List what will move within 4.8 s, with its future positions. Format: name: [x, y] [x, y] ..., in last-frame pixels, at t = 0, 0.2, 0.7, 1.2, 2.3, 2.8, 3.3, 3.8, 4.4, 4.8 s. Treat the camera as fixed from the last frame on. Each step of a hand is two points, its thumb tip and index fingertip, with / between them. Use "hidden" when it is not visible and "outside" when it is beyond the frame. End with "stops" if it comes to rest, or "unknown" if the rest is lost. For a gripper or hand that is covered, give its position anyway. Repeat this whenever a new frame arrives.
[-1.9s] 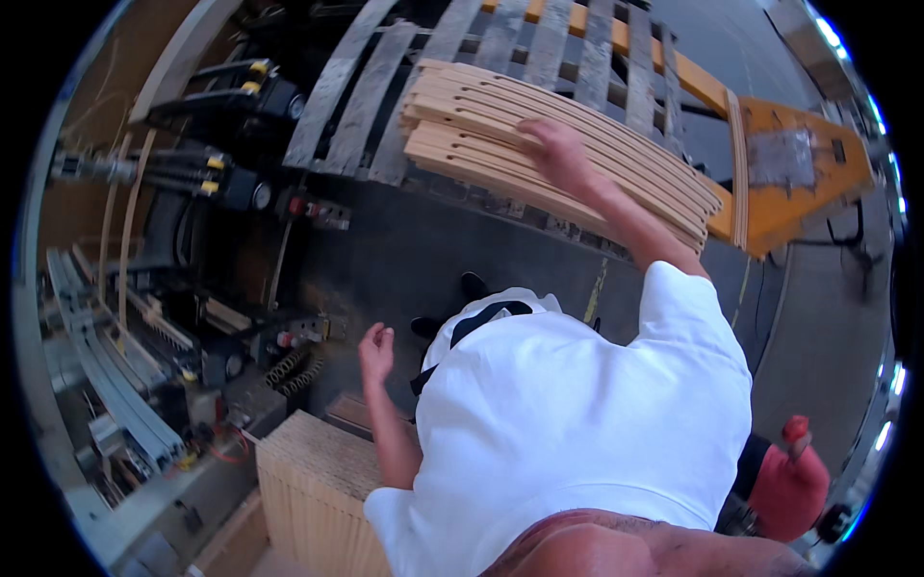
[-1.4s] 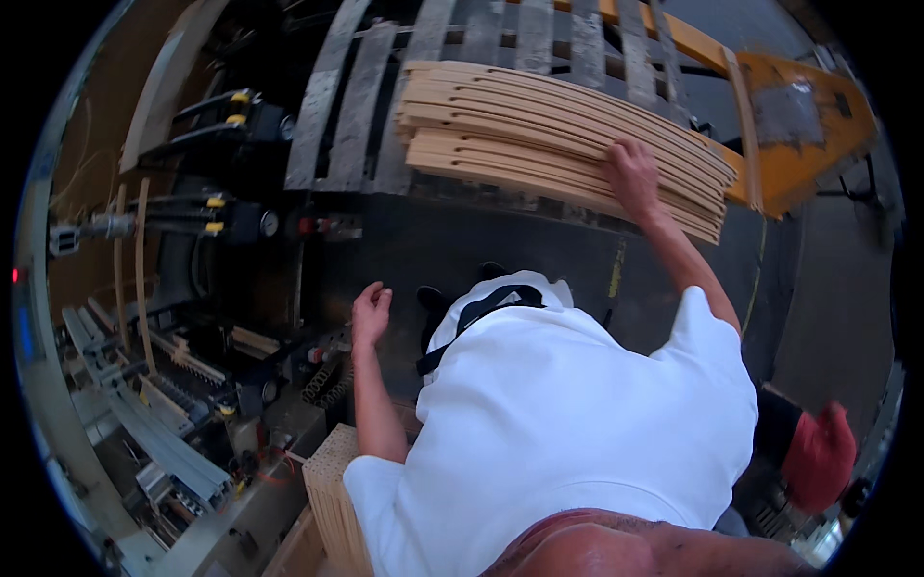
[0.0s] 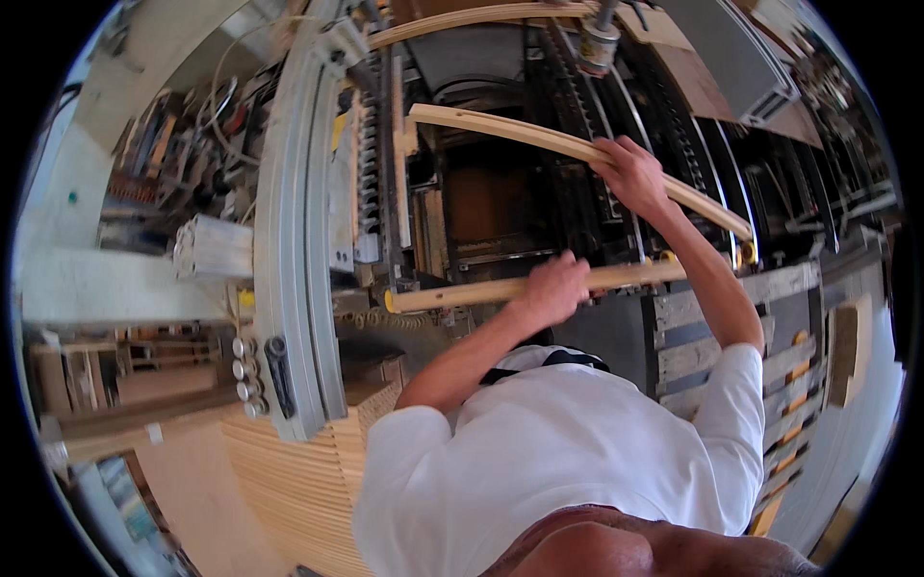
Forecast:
grooved wooden slat: [537, 287] [533, 326] [483, 394] [449, 471] [315, 540] hidden hidden hidden hidden hidden
grooved wooden slat: [592, 151] [536, 113] [508, 76] [499, 78] [516, 81] [516, 81] [516, 81] [516, 81] [500, 80] [548, 202]
grooved wooden slat: hidden hidden hidden hidden hidden hidden hidden [709, 509] [729, 390] [652, 183]
left hand: [583, 293]/[577, 277] [563, 333]/[562, 315] [486, 405]/[473, 387] [465, 446]/[453, 439] [313, 523]/[317, 525] [298, 509]/[289, 508] [524, 421]/[523, 409] [603, 346]/[604, 335] [506, 98]/[496, 68] [565, 214]/[564, 194]
right hand: [598, 165]/[598, 144] [525, 120]/[521, 104] [504, 80]/[504, 75] [507, 71]/[509, 63] [484, 380]/[480, 369] [554, 431]/[553, 415] [707, 498]/[716, 494] [702, 526]/[707, 523] [726, 427]/[741, 408] [678, 212]/[668, 184]

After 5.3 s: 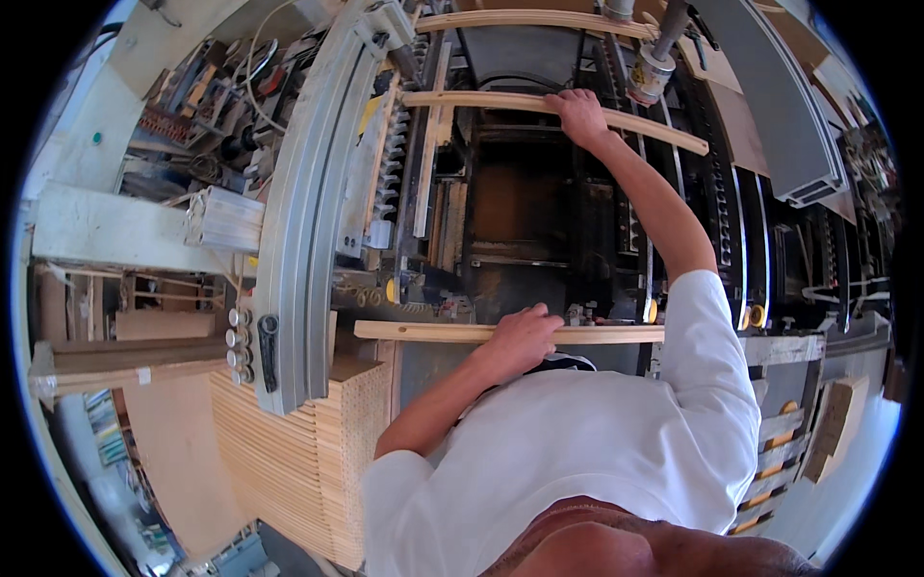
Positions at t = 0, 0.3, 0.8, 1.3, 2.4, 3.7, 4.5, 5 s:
grooved wooden slat: [513, 335] [488, 362] [448, 396] [401, 473] [282, 494] hidden hidden hidden
grooved wooden slat: [563, 107] [560, 88] [556, 84] [558, 80] [564, 90] [564, 90] [548, 86] [546, 284]
grooved wooden slat: hidden hidden hidden hidden hidden [661, 547] [703, 417] [624, 166]
left hand: [551, 349]/[557, 329] [506, 373]/[506, 351] [457, 406]/[449, 387] [412, 483]/[401, 470] [276, 487]/[278, 485] [585, 428]/[588, 419] [548, 105]/[547, 73] [586, 303]/[588, 283]
right hand: [565, 115]/[550, 99] [556, 88]/[549, 84] [547, 86]/[541, 80] [534, 72]/[533, 56] [497, 390]/[499, 387] [650, 565]/[658, 564] [698, 451]/[716, 429] [644, 183]/[626, 154]

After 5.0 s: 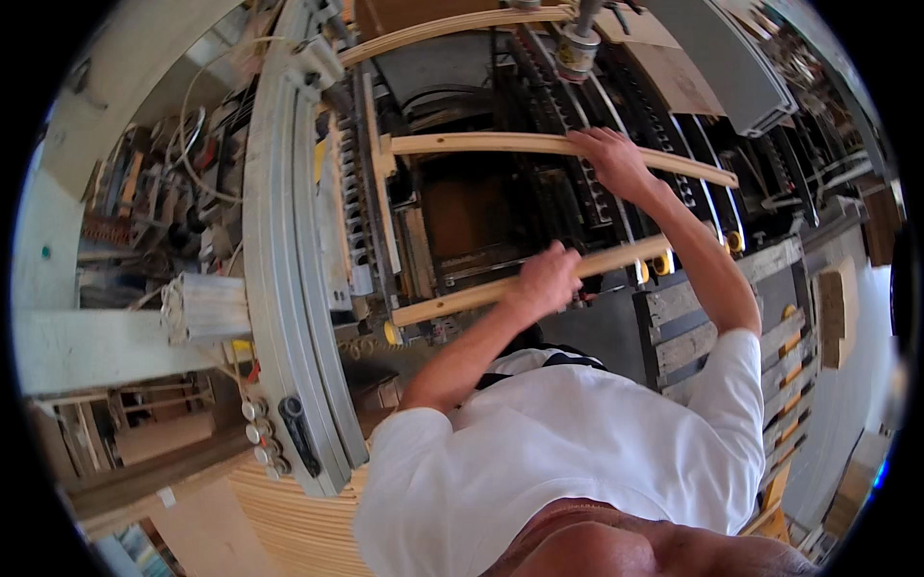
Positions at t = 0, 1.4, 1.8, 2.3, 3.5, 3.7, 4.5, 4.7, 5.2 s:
grooved wooden slat: [534, 280] [470, 466] [435, 573] outside hidden hidden hidden hidden hidden
grooved wooden slat: [570, 146] [476, 88] [452, 103] [491, 93] [491, 93] [491, 93] [491, 93] [482, 92] [541, 285]
grooved wooden slat: hidden hidden hidden hidden [737, 482] [733, 477] [748, 426] [725, 387] [616, 176]
left hand: [577, 285]/[572, 266] [482, 477]/[467, 469] [448, 576]/[439, 570] [350, 574]/[355, 574] [542, 451]/[539, 439] [573, 429]/[572, 416] [488, 126]/[473, 100] [485, 112]/[473, 81] [571, 296]/[573, 272]
right hand: [596, 155]/[572, 133] [472, 91]/[461, 87] [432, 124]/[426, 108] [466, 374]/[457, 370] [737, 464]/[743, 459] [728, 491]/[733, 488] [742, 453]/[757, 438] [727, 416]/[740, 393] [626, 189]/[612, 164]

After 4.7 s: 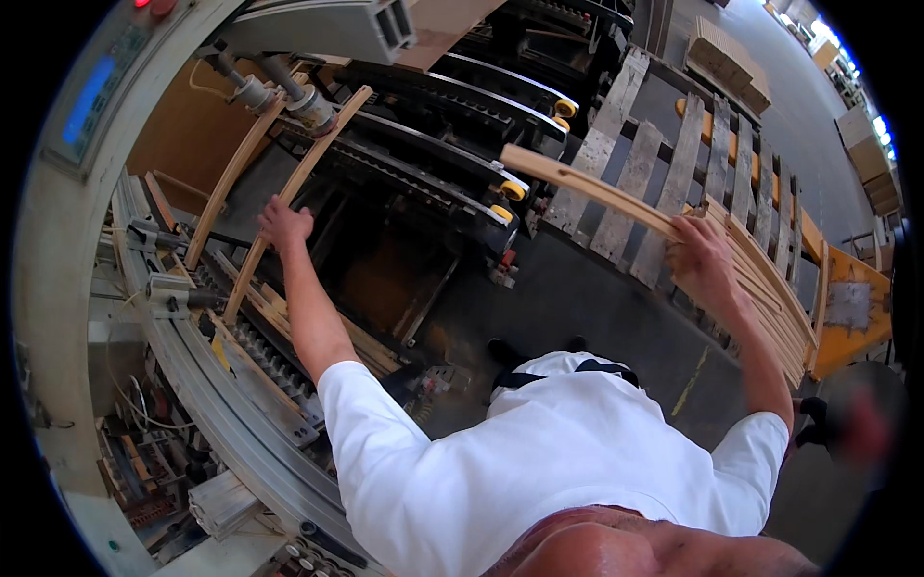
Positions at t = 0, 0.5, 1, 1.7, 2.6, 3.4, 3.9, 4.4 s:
grooved wooden slat: [284, 199] [430, 299] [464, 381] [474, 459] outside hidden hidden hidden
grooved wooden slat: [664, 225] [411, 167] [299, 194] [285, 194] [281, 203] stops
left hand: [302, 209]/[276, 196] [466, 283]/[451, 264] [490, 362]/[473, 345] [489, 453]/[472, 456] outside outside [507, 456]/[496, 447] [490, 329]/[478, 325]
right hand: [687, 247]/[677, 219] [426, 168]/[397, 163] [295, 199]/[291, 200] [283, 204]/[281, 200] [356, 398]/[348, 397] [544, 391]/[533, 383] [737, 254]/[741, 238] [769, 275]/[774, 264]

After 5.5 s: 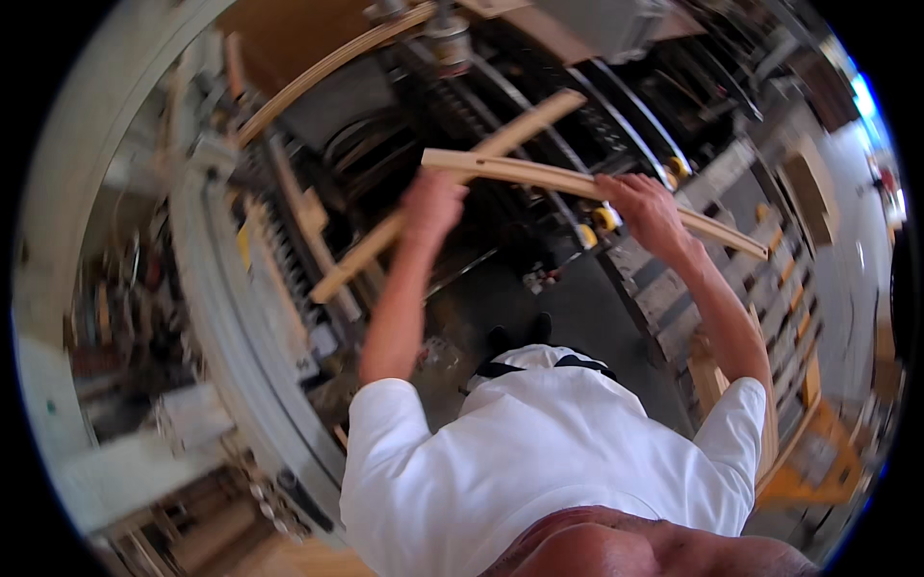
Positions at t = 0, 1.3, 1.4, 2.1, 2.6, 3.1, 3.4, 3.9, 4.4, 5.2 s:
grooved wooden slat: [440, 188] [469, 426] [475, 438] outside outside outside hidden hidden hidden hidden
grooved wooden slat: [599, 188] [373, 118] stops
grooved wooden slat: hidden hidden hidden hidden hidden hidden hidden hidden [741, 434] [741, 402]
left hand: [460, 188]/[448, 175] [483, 442]/[462, 436] [490, 456]/[472, 451] outside outside outside outside [569, 424]/[560, 411] [657, 360]/[657, 347] [392, 132]/[372, 112]
right hand: [618, 205]/[599, 178] [363, 130]/[346, 127] [365, 129]/[348, 124] [368, 302]/[356, 288] [476, 390]/[458, 379] [544, 367]/[532, 354] [584, 375]/[573, 362] [744, 380]/[750, 371] [722, 445]/[731, 441] [740, 426]/[750, 412]

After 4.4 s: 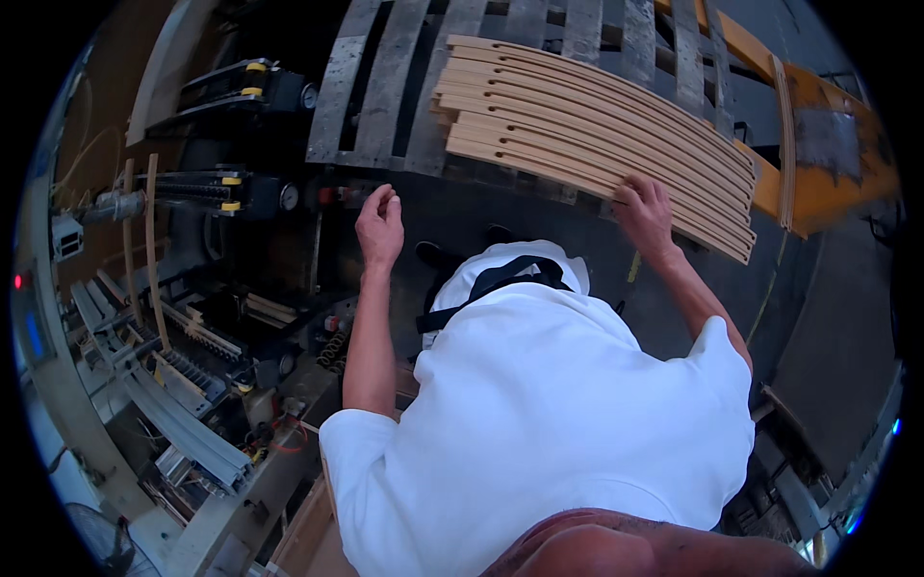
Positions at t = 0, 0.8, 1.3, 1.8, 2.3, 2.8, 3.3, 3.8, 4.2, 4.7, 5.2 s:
grooved wooden slat: [150, 252] [153, 258] [216, 259] [246, 340] [301, 389] [373, 428] [483, 537] [504, 518] hidden hidden hidden
grooved wooden slat: [606, 176] [553, 140] [206, 178] [162, 258] [154, 259] stops
left hand: [394, 199]/[388, 187] [166, 253]/[153, 257] [225, 249]/[215, 245] [259, 323]/[248, 316] [321, 391]/[316, 395] [403, 432]/[402, 435] [494, 526]/[499, 522] [493, 529]/[502, 524] [502, 503]/[504, 497] [509, 462]/[514, 459] [467, 336]/[455, 331]
right hand: [621, 205]/[624, 192] [557, 174]/[544, 145] [208, 180]/[191, 185] [171, 260]/[165, 270] [162, 259]/[160, 262] [161, 266]/[155, 263] [240, 357]/[236, 355] [342, 353]/[334, 352] [378, 324]/[370, 321] [467, 274]/[454, 269] [645, 195]/[645, 182]

